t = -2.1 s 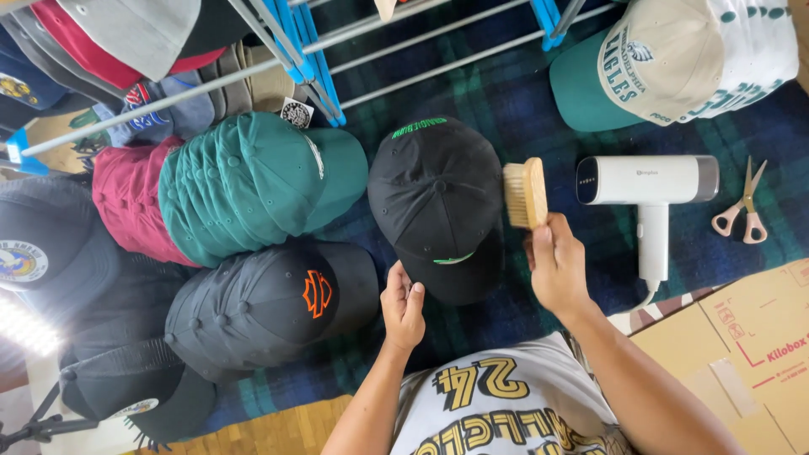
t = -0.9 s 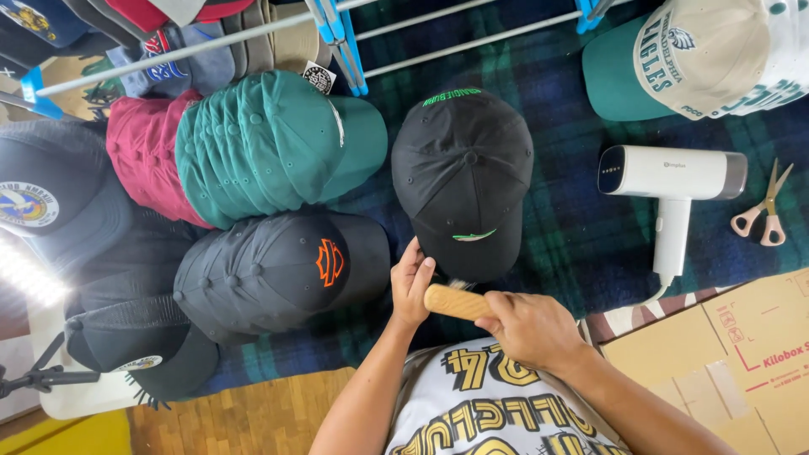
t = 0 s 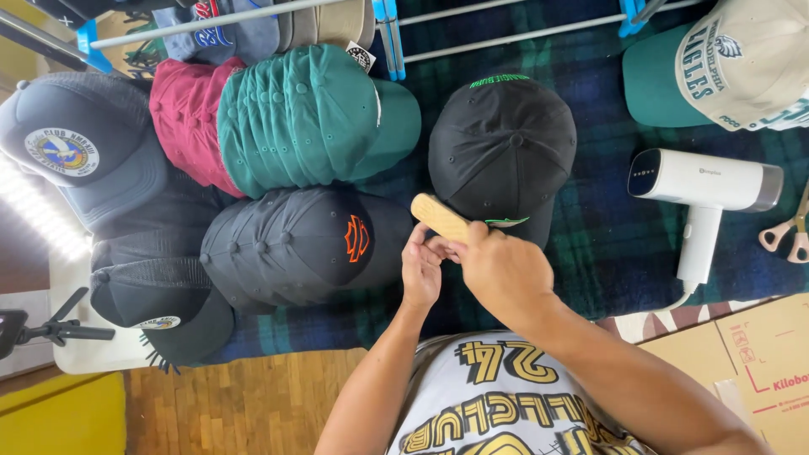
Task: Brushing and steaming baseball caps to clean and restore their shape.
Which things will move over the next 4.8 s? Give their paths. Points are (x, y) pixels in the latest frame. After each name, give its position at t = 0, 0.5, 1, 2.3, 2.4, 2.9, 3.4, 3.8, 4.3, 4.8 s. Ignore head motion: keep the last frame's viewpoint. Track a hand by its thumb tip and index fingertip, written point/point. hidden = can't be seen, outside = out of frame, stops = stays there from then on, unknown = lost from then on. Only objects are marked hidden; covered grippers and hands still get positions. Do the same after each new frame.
wooden cleaning brush: (455, 227) (530, 287) (577, 80) (491, 59) (475, 60) (491, 75) (446, 91) (442, 211) (601, 252) (549, 290)
left hand: (411, 244)/(437, 215) (447, 250)/(437, 214) (487, 262)/(452, 219) (486, 260)/(455, 216) (486, 261)/(455, 217) (487, 261)/(455, 216) (482, 263)/(453, 216) (383, 259)/(434, 212) (459, 238)/(451, 213) (434, 225)/(450, 212)
right hand: (460, 245)/(481, 243) (542, 303)/(548, 291) (588, 86)/(583, 85) (503, 63)/(501, 60) (481, 54)/(489, 62) (519, 69)/(514, 58) (398, 141)/(415, 150) (460, 240)/(452, 213) (611, 279)/(612, 241) (550, 307)/(547, 281)

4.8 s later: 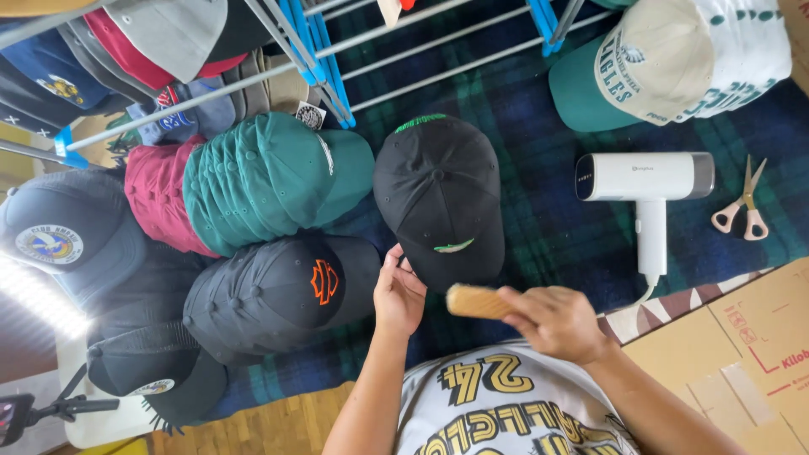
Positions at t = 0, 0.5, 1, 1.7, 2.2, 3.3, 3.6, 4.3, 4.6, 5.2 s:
wooden cleaning brush: (493, 303) (555, 213) (558, 231) stops
black cap with eagle-head logo: (440, 201) (440, 201) (441, 196) (445, 194) (467, 217) (521, 229) (534, 214) (529, 243) (521, 261) (503, 235)
left hand: (391, 256)/(405, 241) (370, 243)/(375, 217) (348, 204)/(373, 161) (348, 201)/(384, 137) (316, 199)/(349, 143) (477, 272)/(460, 261) (476, 286)/(467, 228) (453, 259)/(464, 229) (442, 288)/(460, 240) (432, 241)/(413, 184)
right hand: (507, 318)/(499, 293) (540, 235)/(549, 212) (521, 158)/(486, 124) (535, 171)/(494, 124) (530, 258)/(532, 175) (585, 268)/(574, 229) (591, 276)/(587, 239) (586, 285)/(556, 226) (597, 286)/(558, 226) (612, 286)/(564, 222)

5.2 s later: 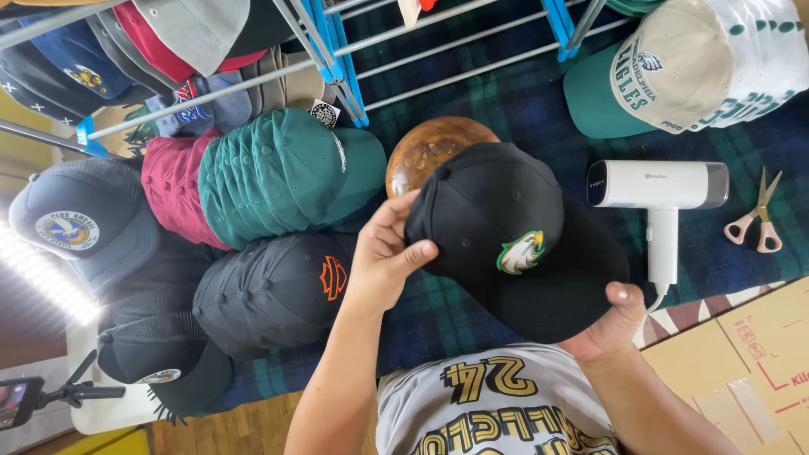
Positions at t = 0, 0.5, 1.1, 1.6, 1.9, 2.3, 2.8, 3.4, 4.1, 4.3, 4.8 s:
black cap with eagle-head logo: (508, 240) (481, 221) (447, 247) (333, 266) (212, 263) (163, 212) (171, 180) (164, 179) stops
cream Eagles cap with green brim: (654, 70) (654, 70) (654, 70) (654, 70) (654, 70) (654, 70) (654, 70) (654, 70) (654, 70) (651, 68) (699, 108)
left hand: (438, 243)/(422, 187) (435, 262)/(401, 221) (368, 270)/(363, 226) (278, 294)/(259, 273) (163, 292)/(133, 284) (113, 238)/(78, 227) (128, 190)/(61, 189) (280, 200)/(223, 171) (445, 272)/(418, 242) (436, 267)/(411, 243) (490, 290)/(490, 271)
right hand: (615, 296)/(570, 231) (540, 298)/(520, 238) (545, 253)/(501, 224) (444, 307)/(431, 264) (450, 300)/(437, 274) (456, 293)/(444, 273) (443, 289)/(434, 273) (457, 290)/(448, 272) (692, 73)/(736, 57) (649, 60)/(722, 43) (786, 97)/(778, 82)

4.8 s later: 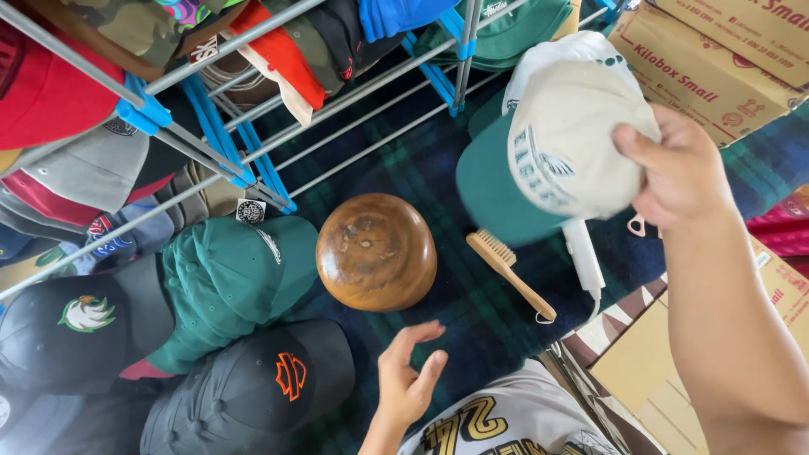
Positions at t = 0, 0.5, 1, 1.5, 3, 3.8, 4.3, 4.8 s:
cream Eagles cap with green brim: (559, 149) (476, 263) (495, 265) (537, 181) (397, 267) (393, 262) (397, 263) (404, 268)
left hand: (440, 350)/(438, 327) (492, 362)/(510, 344) (518, 303)/(496, 289) (384, 206)/(401, 202) (337, 237)/(330, 221) (263, 222)/(286, 193) (402, 321)/(280, 267) (296, 258)/(331, 197)
right hand: (616, 130)/(609, 117) (563, 384)/(572, 305) (570, 330)/(559, 303) (631, 258)/(632, 246) (430, 229)/(425, 213) (426, 183)/(399, 173) (419, 307)/(413, 189) (398, 223)/(344, 191)

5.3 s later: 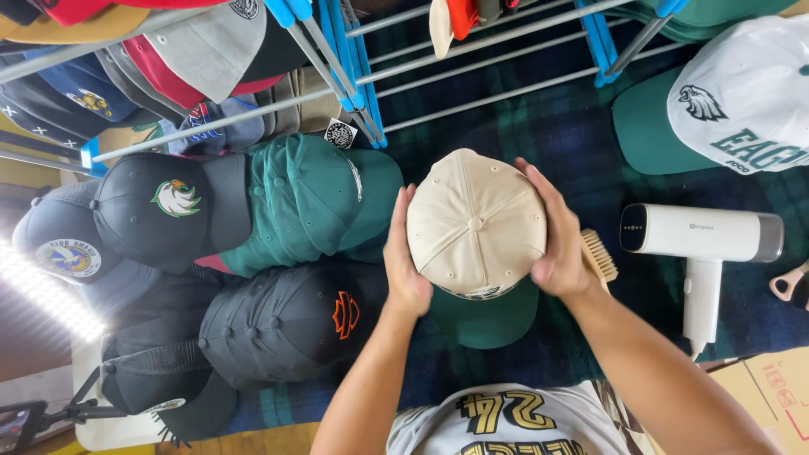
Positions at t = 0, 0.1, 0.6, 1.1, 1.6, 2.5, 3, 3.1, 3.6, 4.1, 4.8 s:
wooden cleaning brush: (597, 264) (597, 264) (597, 264) (597, 264) (597, 264) (597, 264) (597, 264) (597, 264) (597, 264) (597, 264) (521, 266)
cream Eagles cap with green brim: (478, 239) (477, 238) (475, 232) (470, 224) (473, 221) (478, 231) (479, 241) (478, 241) (474, 241) stops
left hand: (422, 283)/(399, 190) (482, 323)/(392, 209) (481, 321)/(387, 216) (474, 284)/(433, 187) (485, 300)/(392, 220) (495, 308)/(385, 218) (426, 307)/(400, 209) (432, 305)/(398, 213) (479, 297)/(390, 219) (467, 306)/(396, 221) (471, 311)/(394, 217)
right hand: (534, 288)/(528, 166) (503, 316)/(545, 175) (495, 316)/(541, 177) (481, 275)/(494, 176) (495, 295)/(538, 182) (498, 311)/(546, 181) (511, 302)/(546, 184) (509, 301)/(548, 184) (509, 297)/(538, 180) (512, 295)/(540, 185) (545, 303)/(538, 266)

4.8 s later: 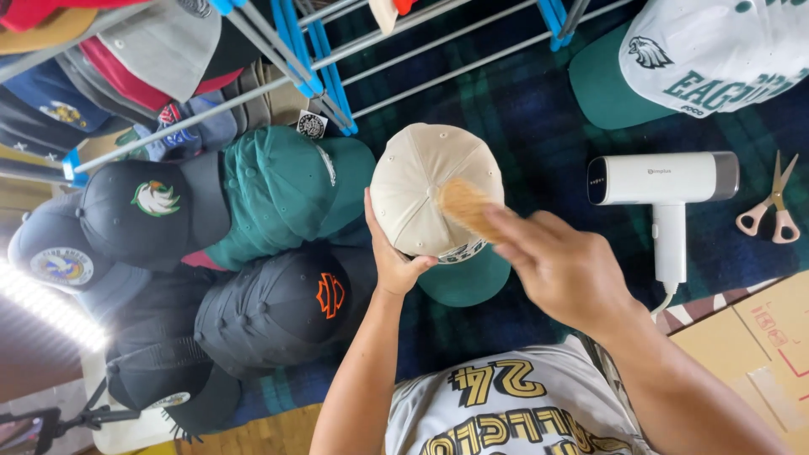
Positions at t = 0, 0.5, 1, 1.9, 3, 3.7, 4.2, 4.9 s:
wooden cleaning brush: (483, 217) (518, 193) (529, 197) (453, 115) (496, 136) (419, 147) (462, 173) (431, 133)
left hand: (443, 268)/(364, 189) (447, 260)/(375, 185) (445, 259)/(374, 187) (430, 258)/(365, 186) stops
right hand: (505, 247)/(493, 212) (532, 207)/(531, 183) (544, 219)/(545, 187) (461, 111)/(442, 105) (521, 149)/(502, 120) (429, 142)/(417, 145) (495, 192)/(452, 168) (439, 124)/(420, 125)

